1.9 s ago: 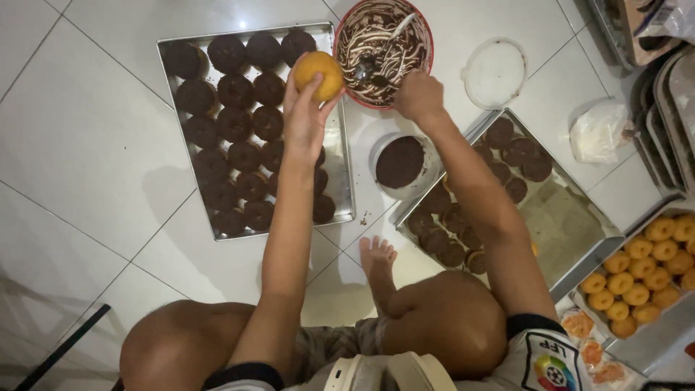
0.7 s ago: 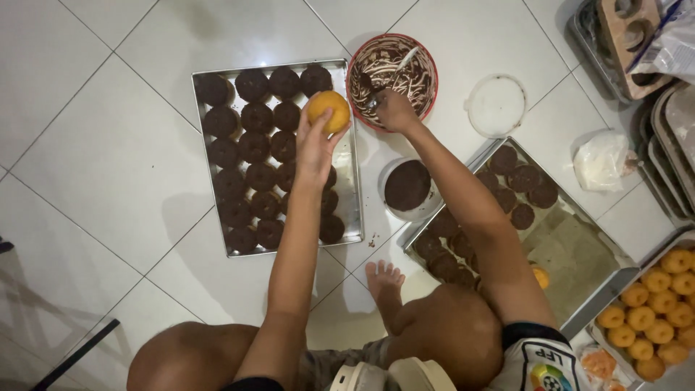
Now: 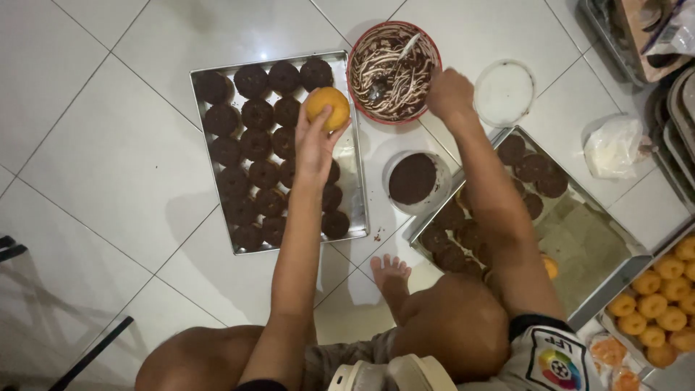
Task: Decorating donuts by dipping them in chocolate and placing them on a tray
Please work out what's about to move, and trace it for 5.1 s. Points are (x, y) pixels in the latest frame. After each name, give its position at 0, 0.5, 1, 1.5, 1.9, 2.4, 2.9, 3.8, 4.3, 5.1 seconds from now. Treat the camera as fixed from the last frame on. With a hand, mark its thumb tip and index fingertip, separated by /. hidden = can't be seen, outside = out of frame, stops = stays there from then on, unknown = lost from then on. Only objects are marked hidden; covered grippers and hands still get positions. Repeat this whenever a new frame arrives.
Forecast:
golden donut: (327, 109) (342, 96) (342, 96) (346, 98) (347, 97) (352, 99) (344, 91) (373, 128) (391, 155) (364, 173)
chocolate-coated metal spoon: (402, 91) (399, 86) (399, 85) (398, 95) (399, 97) (404, 85) (393, 108) (462, 174) (456, 211) (482, 196)
left hand: (329, 106)/(317, 89) (346, 96)/(334, 79) (348, 96)/(337, 77) (350, 97)/(338, 79) (351, 97)/(338, 77) (357, 97)/(344, 79) (320, 86)/(331, 72) (337, 130)/(378, 80) (362, 159)/(397, 101) (360, 191)/(366, 138)
right hand: (433, 90)/(436, 85) (434, 83)/(433, 81) (434, 88)/(429, 76) (428, 113)/(427, 109) (425, 120)/(424, 119) (432, 107)/(430, 98) (415, 119)/(412, 125) (498, 214)/(486, 190) (482, 245)/(479, 226) (498, 238)/(499, 215)

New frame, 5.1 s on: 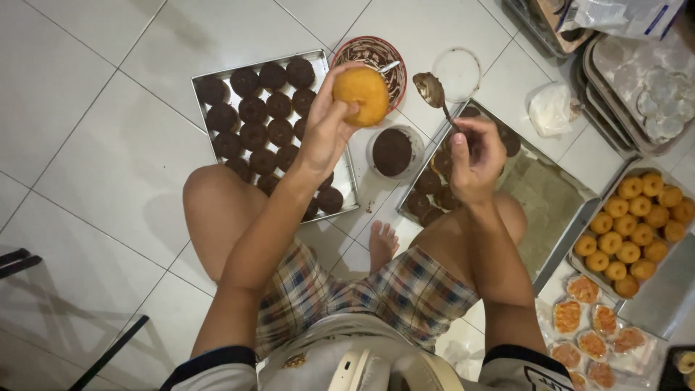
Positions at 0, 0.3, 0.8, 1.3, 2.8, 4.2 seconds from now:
golden donut: (361, 96) (358, 103) (358, 107) (378, 96) (422, 111) (363, 79)
chocolate-coated metal spoon: (444, 110) (442, 111) (441, 106) (449, 97) (471, 75) (412, 113)
left hand: (360, 107)/(359, 71) (356, 116)/(357, 77) (355, 114)/(359, 79) (380, 107)/(371, 68) (425, 159)/(417, 110) (334, 70)/(353, 55)
right hand: (459, 136)/(459, 123) (457, 136)/(457, 123) (457, 130)/(456, 118) (454, 126)/(447, 114) (435, 121)/(448, 118) (422, 123)/(419, 126)

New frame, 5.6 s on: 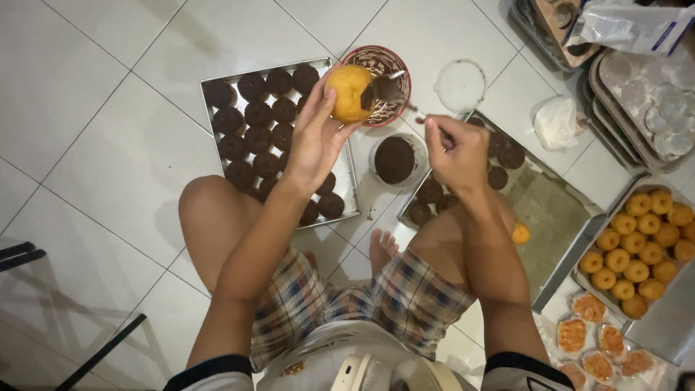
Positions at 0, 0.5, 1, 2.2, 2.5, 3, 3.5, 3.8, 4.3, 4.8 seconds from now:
golden donut: (350, 93) (341, 92) (349, 100) (343, 103) (343, 108) (340, 110) (340, 104) (339, 106) (329, 105) (324, 102)
chocolate-coated metal spoon: (410, 106) (398, 121) (403, 114) (399, 118) (402, 112) (400, 117) (397, 110) (392, 114) stops
left hand: (334, 93)/(341, 69) (333, 97)/(332, 65) (337, 103)/(339, 73) (328, 102)/(332, 73) (332, 105)/(336, 77) (324, 105)/(335, 78) (328, 113)/(332, 81) (326, 115)/(330, 82) (318, 114)/(324, 82) (308, 110)/(318, 78)
right hand: (427, 124)/(416, 125) (417, 124)/(409, 131) (419, 120)/(414, 125) (412, 123)/(404, 126) (420, 124)/(412, 123) (417, 121)/(410, 121) (414, 117)/(407, 119) (411, 123)/(402, 121) (408, 116)/(401, 116) (406, 118)/(401, 120)

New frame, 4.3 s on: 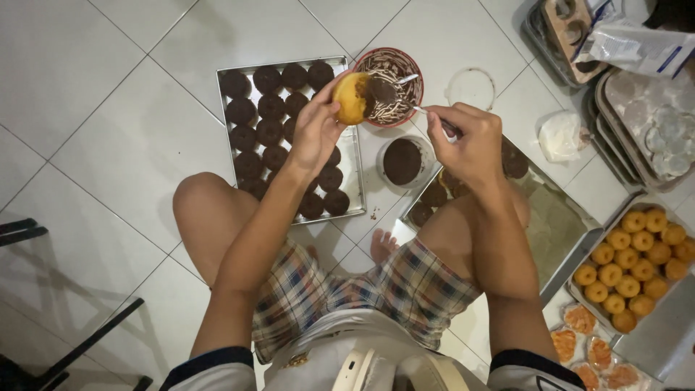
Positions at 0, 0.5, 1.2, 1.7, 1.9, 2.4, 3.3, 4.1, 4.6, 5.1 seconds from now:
golden donut: (353, 98) (348, 95) (341, 91) (350, 93) (348, 93) (344, 93) (335, 88) (343, 100) (349, 98) (350, 96)
chocolate-coated metal spoon: (414, 108) (413, 112) (402, 121) (412, 115) (410, 116) (409, 107) (396, 112) (399, 103) (403, 111) (406, 111)
left hand: (342, 106)/(349, 75) (333, 101)/(343, 71) (328, 102)/(334, 67) (340, 115)/(340, 71) (340, 116)/(336, 71) (335, 106)/(331, 72) (318, 100)/(321, 68) (328, 111)/(335, 73) (340, 113)/(338, 72) (340, 112)/(339, 71)
right hand: (431, 114)/(423, 113) (428, 116)/(422, 117) (417, 123)/(413, 123) (430, 119)/(422, 119) (426, 120)/(421, 119) (428, 113)/(420, 111) (415, 114)/(408, 113) (415, 108)/(408, 111) (417, 115)/(412, 114) (423, 113)/(414, 112)

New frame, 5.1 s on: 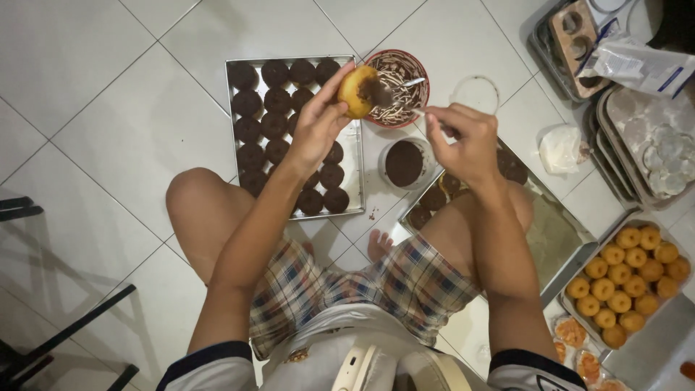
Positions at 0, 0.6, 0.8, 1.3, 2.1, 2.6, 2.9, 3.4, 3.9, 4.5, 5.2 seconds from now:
golden donut: (359, 91) (354, 87) (352, 85) (336, 77) (345, 82) (333, 83) (331, 84) (326, 86) (336, 88) (334, 99) (346, 105)
chocolate-coated metal spoon: (414, 110) (405, 115) (411, 101) (402, 111) (402, 103) (394, 105) (398, 105) (395, 104) (400, 112) (397, 106) (392, 113)
left hand: (348, 106)/(350, 67) (345, 101)/(345, 61) (343, 101)/(343, 63) (324, 90)/(325, 54) (330, 93)/(338, 61) (315, 89)/(326, 62) (310, 94)/(320, 64) (306, 96)/(313, 65) (321, 101)/(323, 63) (319, 109)/(323, 72) (332, 120)/(333, 79)
right hand: (430, 112)/(422, 111) (420, 117)/(415, 117) (426, 108)/(420, 109) (415, 115)/(409, 112) (415, 111)/(409, 107) (410, 110)/(402, 106) (411, 107)/(402, 107) (407, 110)/(398, 106) (411, 114)/(405, 112) (406, 108)/(400, 109) (407, 117)/(398, 113)

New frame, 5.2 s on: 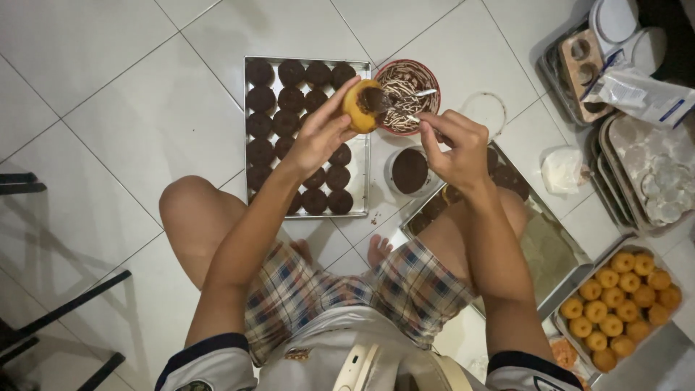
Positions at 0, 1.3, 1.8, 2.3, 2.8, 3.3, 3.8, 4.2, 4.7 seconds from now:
left hand: (349, 119)/(354, 80) (346, 117)/(357, 86) (344, 114)/(352, 82) (338, 112)/(345, 81) (334, 111)/(341, 79) (332, 108)/(341, 77) (342, 110)/(344, 77) stops

